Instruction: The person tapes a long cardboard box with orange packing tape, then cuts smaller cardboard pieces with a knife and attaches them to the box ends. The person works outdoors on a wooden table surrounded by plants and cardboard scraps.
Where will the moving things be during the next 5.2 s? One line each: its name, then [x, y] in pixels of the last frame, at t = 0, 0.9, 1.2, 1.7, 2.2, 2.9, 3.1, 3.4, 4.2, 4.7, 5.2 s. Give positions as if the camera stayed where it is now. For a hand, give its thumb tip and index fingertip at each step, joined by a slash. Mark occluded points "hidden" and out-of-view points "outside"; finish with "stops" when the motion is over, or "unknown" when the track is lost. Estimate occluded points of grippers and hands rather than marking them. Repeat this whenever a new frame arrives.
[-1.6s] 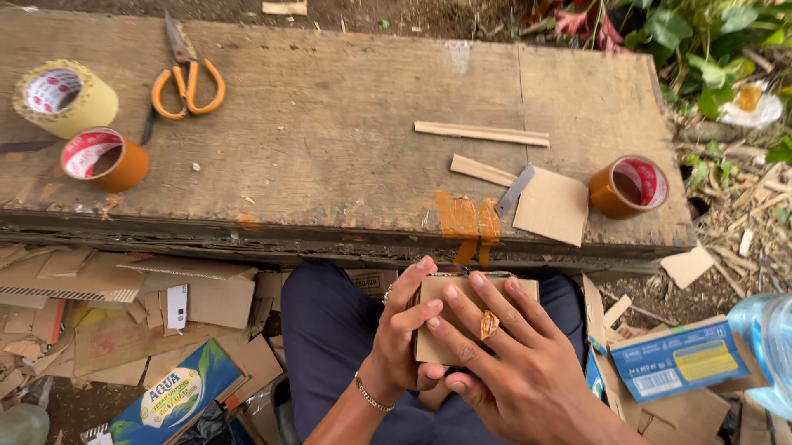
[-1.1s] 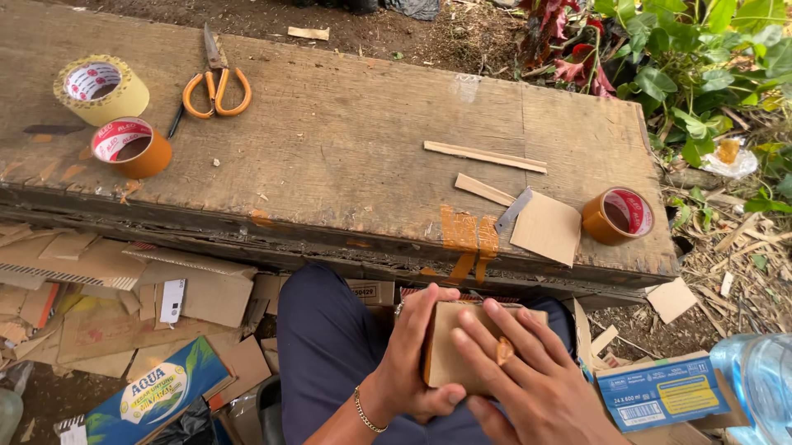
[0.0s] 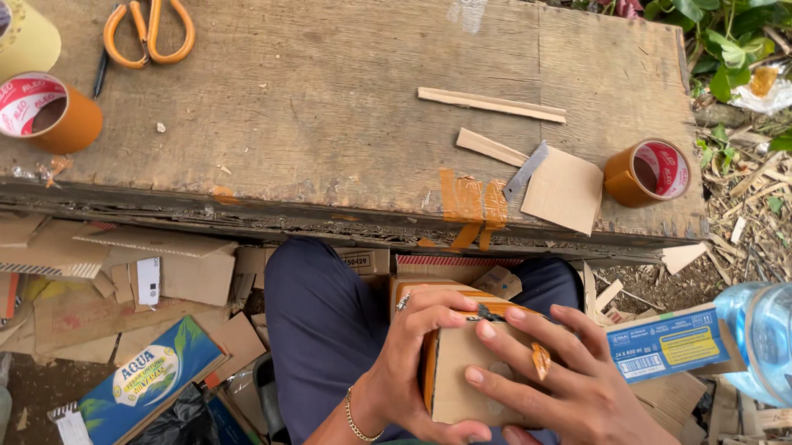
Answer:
long cardboard box with orange tape: [473, 352] [436, 286] [440, 290] [451, 293] [456, 296] [465, 381] [449, 390] [428, 343] stops
rectangular cardboard piece with torn patches: [493, 373] [480, 277] [486, 293] [482, 296] [483, 296] [527, 361] [525, 373] [495, 361] [482, 275] [455, 190] [440, 192]
flat metal knife blade: [526, 171] [526, 171] [526, 171] [526, 171] [526, 171] [526, 171] [526, 171] [526, 171] [526, 171] [522, 163] [524, 188]
left hand: [487, 430]/[456, 321] [463, 324]/[424, 219] [471, 345]/[430, 234] [470, 348]/[431, 238] [469, 338]/[435, 239] outside/[413, 316] outside/[467, 427] outside [465, 283]/[480, 269] [442, 191]/[449, 186] [433, 187]/[436, 183]
right hand: [502, 420]/[475, 374] [554, 374]/[574, 317] [491, 367]/[524, 282] [488, 361]/[495, 295] [544, 344]/[534, 336] [597, 400]/[604, 397] [599, 401]/[612, 399] [564, 374]/[573, 369] [549, 237]/[549, 215] [499, 187]/[528, 191] [538, 205]/[551, 207]

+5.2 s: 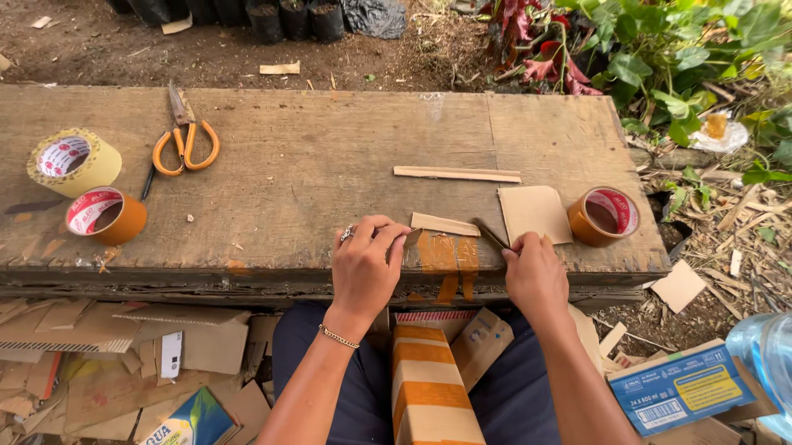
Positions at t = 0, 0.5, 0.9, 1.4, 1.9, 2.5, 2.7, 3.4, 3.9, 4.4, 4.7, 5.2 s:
rectangular cardboard piece with torn patches: [408, 241] [484, 256] [510, 256] [509, 250] [505, 247] stops
flat metal knife blade: [491, 236] [522, 269] [523, 280] [532, 243] [514, 224] [510, 217] [513, 216] [508, 233] [516, 225] [508, 220] [507, 215] [502, 239]
left hand: [403, 238]/[405, 234] [482, 252]/[485, 248] [507, 250]/[508, 246] [500, 247]/[507, 243] [492, 246]/[504, 243] [496, 247]/[501, 243] stops
right hand: [507, 250]/[520, 250] [539, 283]/[526, 289] [530, 302]/[532, 328] [523, 280]/[531, 294] [505, 264]/[516, 271] [501, 249]/[514, 262] [499, 253]/[512, 264] [504, 265]/[513, 281] [508, 260]/[517, 275] [499, 253]/[509, 267] [499, 250]/[510, 264] [495, 276]/[506, 286]

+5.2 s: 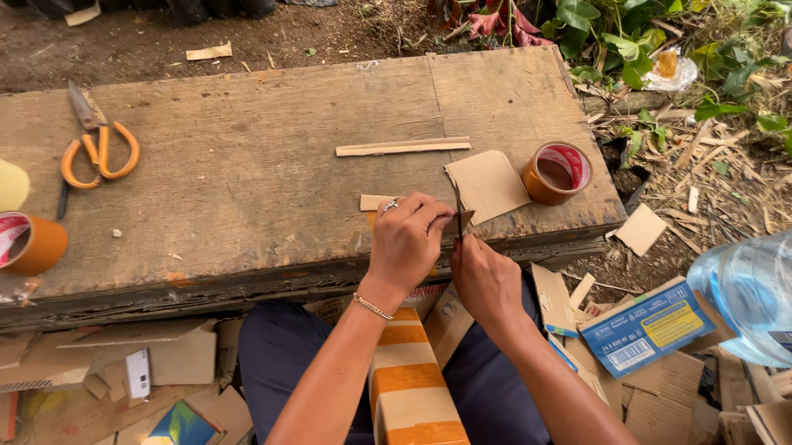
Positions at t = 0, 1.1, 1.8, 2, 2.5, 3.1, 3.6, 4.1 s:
flat metal knife blade: [459, 213] [468, 203] [459, 189] [462, 193] [461, 203] [459, 239] [465, 233] [464, 230]
left hand: [448, 219]/[451, 217] [453, 219]/[453, 218] [451, 218]/[449, 216] [452, 219]/[448, 218] [450, 214]/[445, 216] [454, 210]/[449, 210] [453, 209]/[451, 204] [461, 209]/[455, 211]
right hand: [458, 251]/[470, 260] [472, 233]/[483, 251] [457, 233]/[471, 238] [457, 232]/[470, 238] [456, 235]/[466, 234] [453, 264]/[464, 272] [469, 268]/[485, 283] [469, 250]/[480, 266]

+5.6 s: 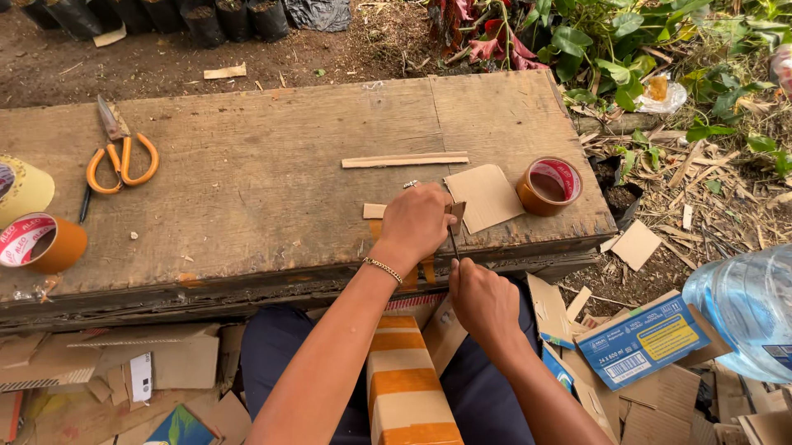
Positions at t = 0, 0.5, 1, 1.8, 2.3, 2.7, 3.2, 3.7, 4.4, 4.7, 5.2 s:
rectangular cardboard piece with torn patches: [453, 216] [453, 221] [453, 220] [394, 230] [401, 283] [366, 302] [386, 311] [380, 331] [389, 361] [395, 346] [395, 343]
flat metal knife blade: [453, 241] [448, 226] [450, 250] [459, 215] [442, 214] stops
narrow cardboard offcut: hidden hidden hidden [418, 201] [446, 228] [425, 341] hidden hidden hidden hidden hidden
left hand: [452, 219]/[449, 211] [455, 223]/[446, 220] [455, 226]/[444, 220] [407, 210]/[397, 218] [404, 244]/[401, 248] [356, 259]/[369, 267] [387, 272]/[384, 271] [380, 277]/[384, 263] [419, 303]/[418, 312] [421, 290]/[417, 309] [399, 281]/[406, 290]
right hand: [452, 265]/[464, 284] [446, 238]/[458, 251] [452, 267]/[463, 289] [483, 231]/[505, 256] [438, 246]/[443, 250] [443, 315]/[462, 320] [421, 291]/[439, 302] [455, 286]/[447, 263] [440, 286]/[427, 279] [436, 282]/[432, 289] [448, 261]/[441, 267]

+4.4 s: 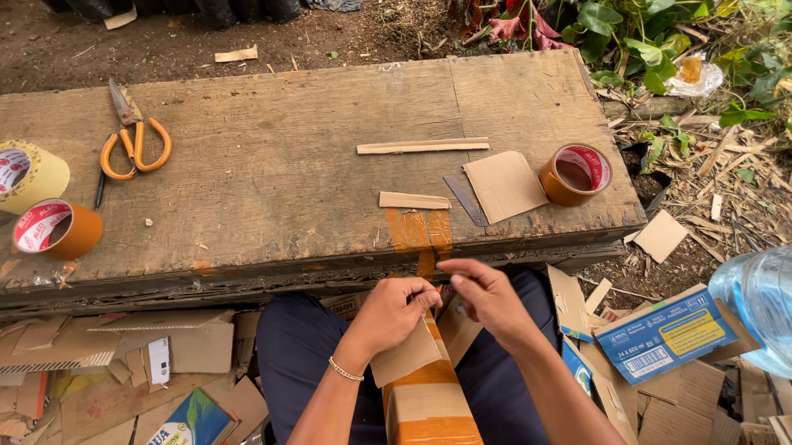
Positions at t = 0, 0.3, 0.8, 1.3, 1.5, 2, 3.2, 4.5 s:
long cardboard box with orange tape: [427, 393] [427, 393] [427, 393] [427, 393] [427, 393] [410, 399] [420, 344] [422, 350]
rectangular cardboard piece with torn patches: [405, 351] [410, 336] [410, 332] [407, 315] [412, 311] [474, 407] [483, 312] [446, 339]
left hand: [436, 293]/[434, 302] [437, 279]/[432, 298] [415, 269]/[421, 279] [393, 252]/[396, 258] [387, 261]/[386, 248] outside/[412, 414] [454, 399]/[396, 282] [465, 388]/[412, 286]
right hand: [458, 276]/[444, 268] [453, 271]/[448, 279] [464, 250]/[457, 256] [429, 306]/[426, 267] [425, 304]/[425, 273] [504, 423]/[500, 403] [505, 336]/[490, 296] [448, 395]/[412, 339]

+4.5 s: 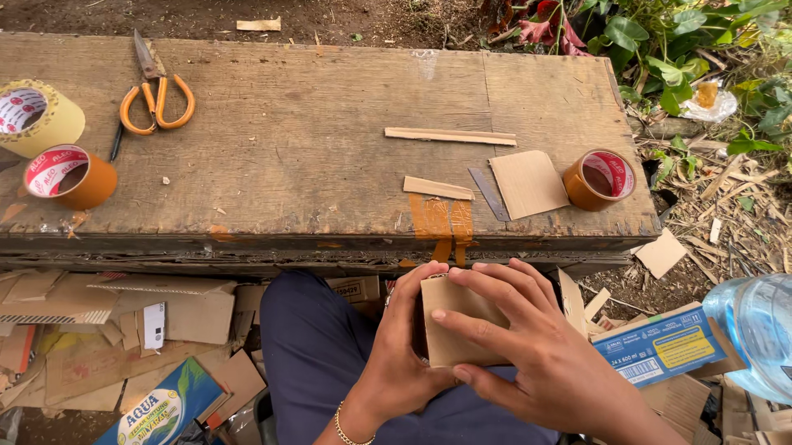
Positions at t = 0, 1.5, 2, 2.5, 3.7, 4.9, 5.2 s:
long cardboard box with orange tape: [460, 325] [450, 288] [460, 295] [455, 287] [470, 349] hidden [501, 320]
rectangular cardboard piece with torn patches: [468, 321] [449, 289] [459, 299] [459, 295] [471, 348] [415, 91] [418, 330]
left hand: [481, 371]/[437, 266] [429, 302]/[422, 259] [451, 321]/[436, 269] [454, 322]/[435, 267] [463, 382]/[442, 316] [400, 176]/[298, 64] [393, 361]/[349, 286]
right hand: [466, 376]/[437, 318] [518, 352]/[484, 281] [469, 352]/[477, 299] [466, 347]/[474, 293] [463, 405]/[462, 340] [457, 329]/[447, 317] [513, 304]/[502, 297]

